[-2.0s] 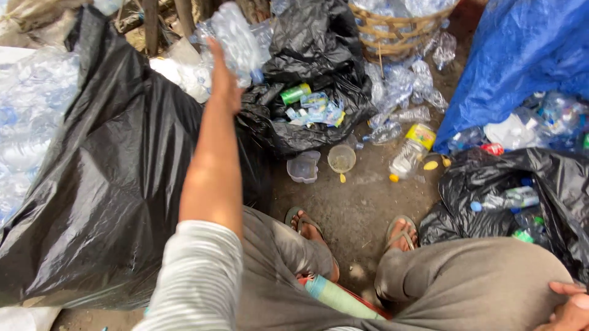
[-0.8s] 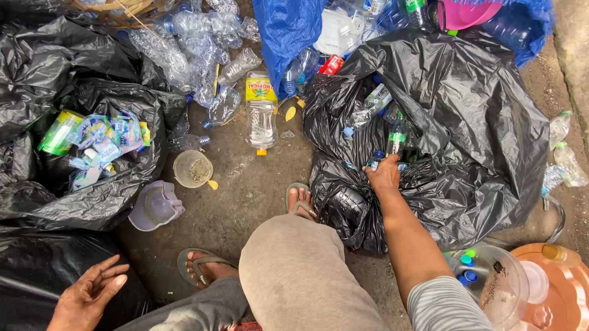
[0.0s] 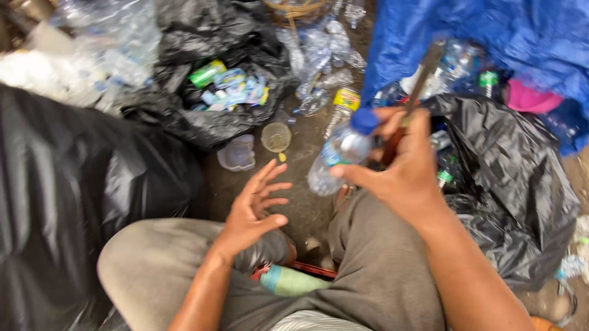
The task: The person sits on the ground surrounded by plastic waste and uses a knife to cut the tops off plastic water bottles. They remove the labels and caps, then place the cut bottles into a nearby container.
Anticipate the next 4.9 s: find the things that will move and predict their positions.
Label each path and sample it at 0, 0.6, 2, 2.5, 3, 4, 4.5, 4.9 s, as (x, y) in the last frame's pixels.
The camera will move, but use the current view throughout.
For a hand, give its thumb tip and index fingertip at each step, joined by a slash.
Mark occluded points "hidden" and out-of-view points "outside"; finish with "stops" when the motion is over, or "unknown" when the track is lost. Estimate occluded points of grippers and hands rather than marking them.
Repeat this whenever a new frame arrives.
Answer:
knife with wooden handle: (411, 99) (329, 121) (426, 121) hidden hidden (296, 208) (303, 200) (319, 170)
small clear water bottle: (339, 158) (280, 185) (273, 171) (267, 167) (268, 180) (270, 186) (281, 192) (312, 211)
blue bottle cap: (364, 120) (306, 158) (395, 148) (529, 307) hidden hidden hidden hidden
blue bottle label: (341, 153) (290, 178) (269, 162) (263, 158) (263, 172) (267, 176) (278, 182) (311, 199)
left hand: (285, 222)/(274, 164) (288, 209)/(274, 176) (278, 193)/(269, 178) (277, 192)/(266, 169) (265, 195)/(271, 171) (242, 177)/(289, 181) (284, 193)/(288, 193) (310, 211)/(316, 207)
right hand: (341, 174)/(389, 139) (303, 150)/(327, 146) (392, 152)/(404, 153) (520, 310)/(542, 305) (488, 247)/(466, 244) (295, 215)/(299, 221) (302, 208)/(306, 212) (330, 188)/(333, 191)

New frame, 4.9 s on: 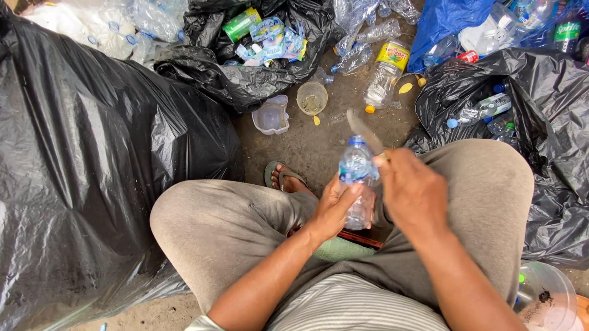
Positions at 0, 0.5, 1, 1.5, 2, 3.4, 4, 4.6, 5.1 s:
knife with wooden handle: (370, 140) (396, 165) (404, 150) (485, 139) (453, 138) outside (335, 123) (279, 77) (256, 71)
small clear water bottle: (357, 184) (345, 179) (345, 181) (355, 185) (323, 152) (260, 133) (294, 132) (277, 108) (263, 103)
blue bottle label: (357, 171) (329, 159) (352, 183) (395, 165) (387, 163) hidden hidden hidden hidden
left hand: (357, 184)/(361, 179) (330, 170)/(352, 180) (328, 171)/(353, 187) (365, 214)/(353, 187) (321, 153)/(328, 150) (264, 127)/(261, 127) (294, 125)/(274, 126) (195, 130)/(193, 125) (190, 133)/(188, 130)
right hand: (382, 159)/(384, 163) (364, 171)/(383, 176) (367, 172)/(389, 177) (425, 152)/(453, 163) (406, 157)/(429, 161) (264, 27)/(269, 16) (315, 141)/(332, 128) (287, 114)/(295, 96) (275, 109)/(275, 89)

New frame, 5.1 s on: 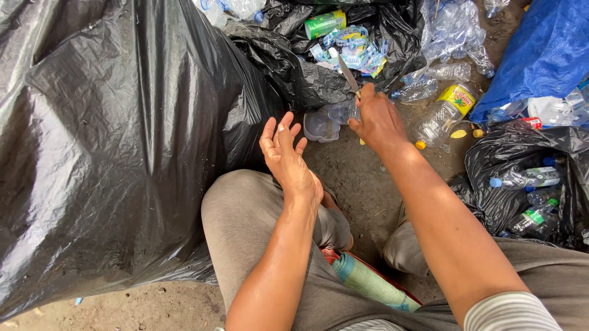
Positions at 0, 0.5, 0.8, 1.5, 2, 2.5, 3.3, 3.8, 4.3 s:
knife with wooden handle: (352, 81) (455, 119) (459, 159) hidden hidden hidden hidden hidden outside
small clear water bottle: (342, 114) (418, 152) (412, 174) (380, 186) (380, 184) (380, 182) (379, 187) (381, 199) (381, 199)
left hand: (283, 125)/(273, 118) (380, 166)/(384, 118) (384, 182)/(390, 154) (360, 194)/(367, 178) (357, 196)/(366, 180) (358, 195)/(366, 175) (358, 204)/(366, 178) (352, 165)/(346, 158) (434, 182)/(421, 152)
right hand: (354, 125)/(365, 106) (409, 159)/(446, 140) (473, 176)/(484, 191) (426, 192)/(432, 199) (402, 187)/(399, 195) (401, 191)/(401, 197) (504, 178)/(511, 188) unknown

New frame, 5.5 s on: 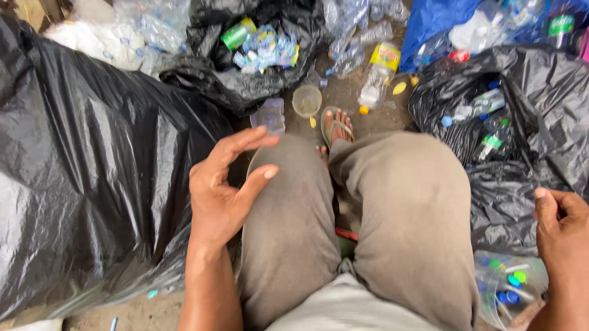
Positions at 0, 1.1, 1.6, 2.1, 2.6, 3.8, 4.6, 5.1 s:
knife with wooden handle: hidden hidden (338, 129) (334, 152) (310, 108) (264, 76) (415, 108) (458, 106)
small clear water bottle: (323, 156) (323, 156) (323, 156) (328, 154) (299, 129) (242, 109) hidden hidden
left hand: (278, 171)/(261, 130) outside/(226, 309) unknown
right hand: (543, 195)/(541, 200) (557, 163)/(538, 161) (343, 141)/(350, 140) (338, 163)/(345, 149) (303, 134)/(317, 130) (277, 90)/(287, 92) (418, 130)/(424, 140) (463, 130)/(461, 140)

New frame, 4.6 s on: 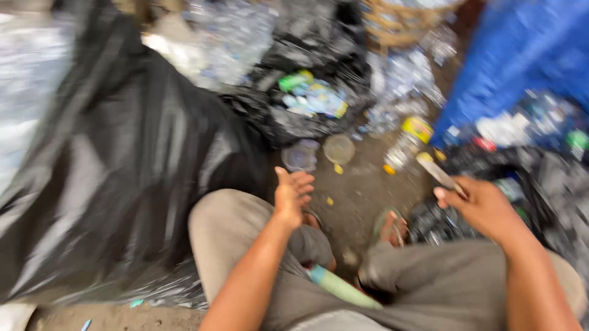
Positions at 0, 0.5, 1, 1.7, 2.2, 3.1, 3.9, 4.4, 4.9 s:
knife with wooden handle: (442, 176) (483, 183) (485, 224) (463, 229) (472, 238) outside (462, 220) (513, 204) (587, 164)
small clear water bottle: hidden hidden (456, 221) (456, 221) (456, 221) (456, 221) (454, 215) (515, 204) (552, 158)
blue bottle label: hidden hidden hidden hidden hidden (434, 209) (432, 216) (487, 213) (489, 164)
left hand: (275, 169)/(304, 172) (284, 163)/(304, 174) (295, 152)/(305, 169) (300, 154)/(307, 172) (285, 161)/(291, 174) (276, 152)/(279, 160) (302, 170)/(302, 175) (317, 183)/(317, 183) (355, 188)/(365, 178)
right hand: (443, 196)/(446, 205) (487, 205)/(483, 213) (483, 237)/(486, 226) (465, 247)/(468, 239) (485, 255)/(488, 253) outside (458, 218)/(463, 224) (495, 205)/(532, 210) (536, 175)/(564, 136)

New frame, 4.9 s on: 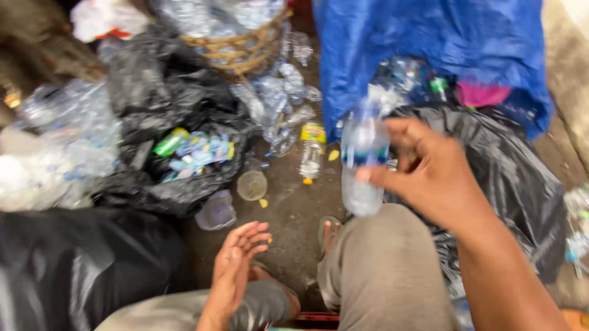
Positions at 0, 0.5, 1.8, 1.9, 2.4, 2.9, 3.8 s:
knife with wooden handle: (398, 147) (266, 201) (238, 234) (238, 232) (261, 220) (281, 208) (280, 152)
small clear water bottle: (364, 158) (252, 234) (226, 226) (230, 224) (272, 239) (255, 230) (226, 224)
blue bottle label: (364, 153) (265, 213) (250, 202) (251, 201) (293, 221) (277, 216) (282, 166)
left hand: (240, 246)/(257, 223) (255, 243)/(251, 223) (217, 232)/(230, 220) (223, 231)/(232, 220) (264, 239)/(265, 223) (254, 232)/(256, 221) (242, 232)/(228, 226)
right hand: (365, 175)/(374, 127) (274, 225)/(287, 197) (246, 245)/(249, 242) (244, 241)/(247, 240) (254, 198)/(259, 202) (265, 217)/(265, 211) (270, 162)/(267, 161)

